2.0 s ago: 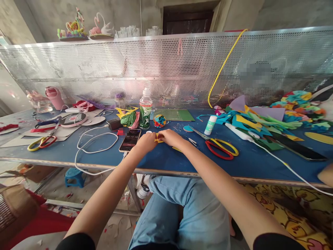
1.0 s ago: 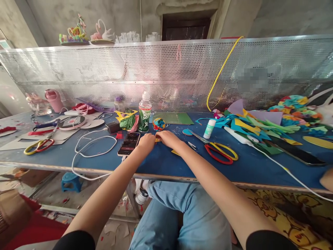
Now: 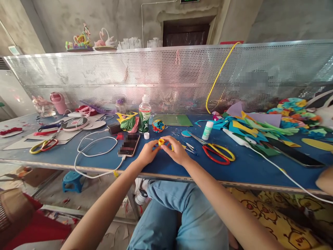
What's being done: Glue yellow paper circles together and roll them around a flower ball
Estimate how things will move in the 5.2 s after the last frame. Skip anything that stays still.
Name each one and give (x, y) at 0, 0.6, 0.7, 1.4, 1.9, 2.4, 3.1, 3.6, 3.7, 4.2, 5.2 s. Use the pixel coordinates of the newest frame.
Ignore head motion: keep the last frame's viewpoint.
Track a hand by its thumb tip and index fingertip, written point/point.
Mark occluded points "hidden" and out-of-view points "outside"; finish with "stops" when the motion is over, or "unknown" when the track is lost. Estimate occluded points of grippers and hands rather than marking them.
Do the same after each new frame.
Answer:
strip of yellow paper circles: (161, 142) (159, 141) (158, 140) (163, 139) (164, 141) (164, 146) (158, 138) (163, 139) (164, 139) (166, 138) (163, 135)
left hand: (162, 146)/(164, 144) (164, 148)/(162, 142) (162, 147)/(161, 140) (159, 143)/(159, 142) (161, 143)/(165, 141) (163, 149)/(166, 141) (161, 143)/(160, 137) (159, 144)/(161, 145) (160, 145)/(162, 145) (156, 142)/(158, 140) (149, 138)/(149, 135)
right hand: (164, 144)/(162, 139) (166, 142)/(163, 142) (164, 144)/(162, 142) (165, 145)/(165, 138) (163, 144)/(167, 138) (161, 153)/(168, 144) (165, 143)/(162, 142) (167, 142)/(169, 134) (166, 143)/(170, 132) (176, 140)/(177, 130) (178, 132)/(181, 129)

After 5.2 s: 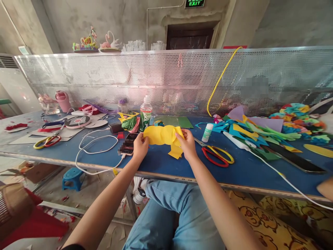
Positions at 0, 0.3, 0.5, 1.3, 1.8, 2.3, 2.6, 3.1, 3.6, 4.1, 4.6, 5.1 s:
strip of yellow paper circles: (163, 135) (164, 133) (166, 133) (165, 130) (165, 134) (164, 147) (167, 149) (163, 149) (158, 162) (159, 156) stops
left hand: (148, 137)/(149, 134) (147, 136)/(148, 135) (146, 137)/(148, 135) (150, 136)/(150, 135) (149, 137)/(147, 132) (157, 145)/(162, 139) (164, 153)/(168, 150) (163, 162)/(166, 149) (155, 154)/(156, 150) (156, 149)/(157, 149) (157, 147)/(158, 149) (159, 155)/(160, 148)
right hand: (177, 132)/(180, 130) (186, 131)/(183, 131) (187, 131)/(185, 130) (182, 130)/(181, 131) (181, 130)/(182, 132) (169, 139)/(170, 139) (170, 144)/(170, 142) (166, 139)/(165, 138) (154, 148)/(152, 144) (202, 120)/(200, 117) (214, 140)/(206, 131) (214, 134)/(202, 129)

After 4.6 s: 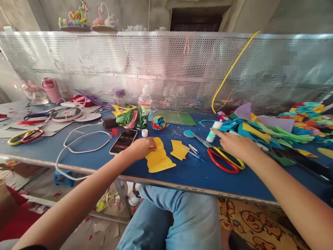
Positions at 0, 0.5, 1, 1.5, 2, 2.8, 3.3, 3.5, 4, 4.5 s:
strip of yellow paper circles: (158, 156) (159, 158) (159, 158) (159, 161) (161, 161) (161, 164) (159, 159) (159, 158) (161, 156) (162, 156)
white and green glue stick: (213, 132) (213, 132) (178, 118) (160, 134) (154, 138) (150, 140) (157, 138) (174, 124) stops
left hand: (156, 147)/(157, 149) (158, 156)/(159, 148) (157, 158)/(157, 150) (157, 158)/(153, 151) (154, 156)/(152, 154) (150, 155)/(147, 159) (150, 155)/(147, 160) (152, 157)/(148, 156) (158, 153)/(153, 145) (156, 149)/(157, 144)
right hand: (222, 140)/(213, 129) (223, 133)/(208, 127) (172, 121)/(177, 119) (157, 134)/(160, 134) (151, 141)/(154, 139) (146, 143)/(149, 141) (156, 140)/(159, 140) (169, 125)/(173, 127) stops

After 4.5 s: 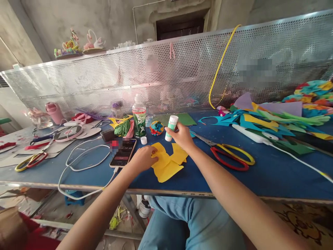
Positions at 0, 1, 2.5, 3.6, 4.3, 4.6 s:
white and green glue stick: (171, 128) (170, 129) (183, 123) (167, 135) (160, 152) (158, 153)
left hand: (156, 157)/(157, 151) (167, 170)/(167, 156) (171, 141)/(169, 136) (161, 159)/(163, 158) (158, 162)/(160, 164) (156, 163)/(159, 165)
right hand: (166, 128)/(172, 130) (165, 130)/(169, 131) (177, 123)/(181, 126) (163, 136)/(165, 135) (156, 159)/(157, 154) (154, 159)/(156, 155)

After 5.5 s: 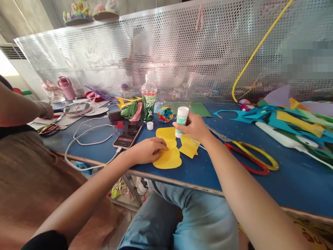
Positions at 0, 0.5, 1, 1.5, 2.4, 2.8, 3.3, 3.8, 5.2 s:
strip of yellow paper circles: (168, 149) (167, 147) (167, 150) (165, 148) (161, 150) (160, 149) (159, 148) (159, 148) (161, 143)
white and green glue stick: (181, 122) (184, 121) (181, 121) (173, 125) (189, 114) (198, 107) (170, 109) (170, 112) (218, 107)
left hand: (160, 151)/(171, 151) (163, 161)/(169, 153) (166, 165)/(169, 154) (165, 160)/(167, 156) (182, 142)/(180, 133) (178, 133)/(177, 126) (181, 132)/(177, 132) (179, 130)/(175, 132) (164, 133)/(166, 123)
right hand: (174, 124)/(181, 124) (174, 123)/(180, 123) (172, 124)/(178, 125) (168, 129)/(175, 128) unknown

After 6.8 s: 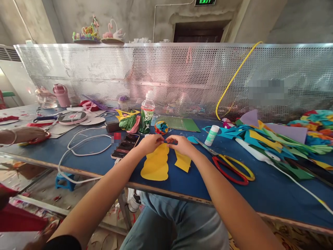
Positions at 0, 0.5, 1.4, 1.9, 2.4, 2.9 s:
strip of yellow paper circles: (157, 162) (158, 161) (160, 138) (164, 133) (170, 137) (165, 135)
left hand: (162, 142)/(165, 141) (166, 143)/(167, 141) (145, 121)/(146, 120) (156, 131)/(160, 129) (158, 131)/(164, 130) (165, 133)/(164, 129)
right hand: (168, 144)/(165, 142) (170, 142)/(166, 143) (172, 141)/(169, 130) (171, 133)/(173, 136) (179, 128)/(175, 128) (180, 129)/(177, 124)

